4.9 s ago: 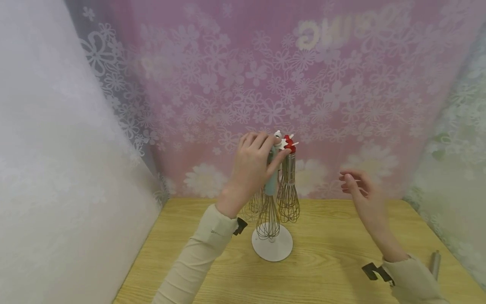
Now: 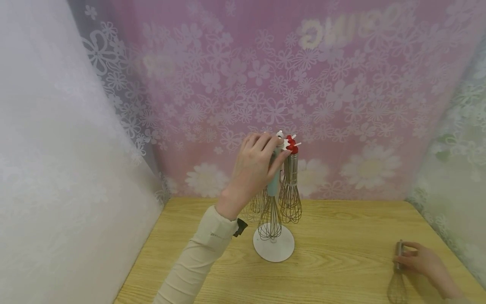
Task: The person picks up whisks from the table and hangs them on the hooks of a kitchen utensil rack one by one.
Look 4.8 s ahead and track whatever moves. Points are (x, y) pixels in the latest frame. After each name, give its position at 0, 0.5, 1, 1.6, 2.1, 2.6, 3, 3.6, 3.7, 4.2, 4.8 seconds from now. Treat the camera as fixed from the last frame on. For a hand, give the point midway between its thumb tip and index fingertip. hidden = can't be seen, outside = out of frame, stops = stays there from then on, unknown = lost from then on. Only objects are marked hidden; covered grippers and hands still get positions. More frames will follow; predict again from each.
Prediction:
small steel whisk: (398, 273) (385, 269) (380, 267) (369, 265) (365, 263) (359, 261) (355, 262) (355, 266) (355, 266) (352, 265) (353, 260)
right hand: (403, 250) (389, 246) (381, 244) (371, 241) (366, 239) (359, 238) (355, 239) (354, 242) (354, 242) (352, 242) (352, 237)

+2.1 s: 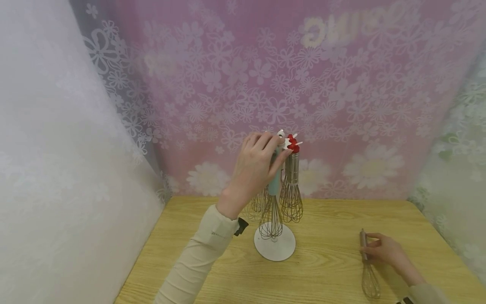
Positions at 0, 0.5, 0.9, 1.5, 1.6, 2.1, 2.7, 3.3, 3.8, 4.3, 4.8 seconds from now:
small steel whisk: (367, 264) (361, 262) (357, 263) (356, 267) (356, 267) (354, 266) (354, 261) (350, 244) (346, 234) (343, 229) (340, 227)
right hand: (368, 240) (361, 238) (357, 239) (356, 243) (356, 243) (353, 243) (354, 238) (352, 223) (349, 215) (347, 211) (343, 208)

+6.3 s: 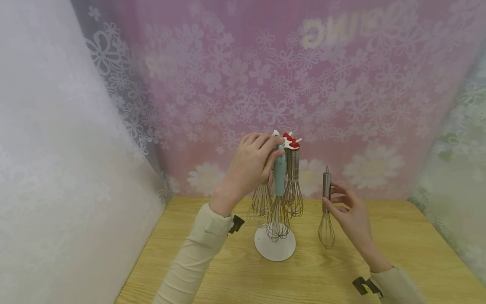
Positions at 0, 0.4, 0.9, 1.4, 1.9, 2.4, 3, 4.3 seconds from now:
small steel whisk: (327, 209) (320, 201) (313, 196) (307, 192) (301, 189) (297, 188) (293, 185) hidden
right hand: (331, 191) (324, 184) (316, 179) (309, 175) (303, 173) (298, 173) (296, 173) unknown

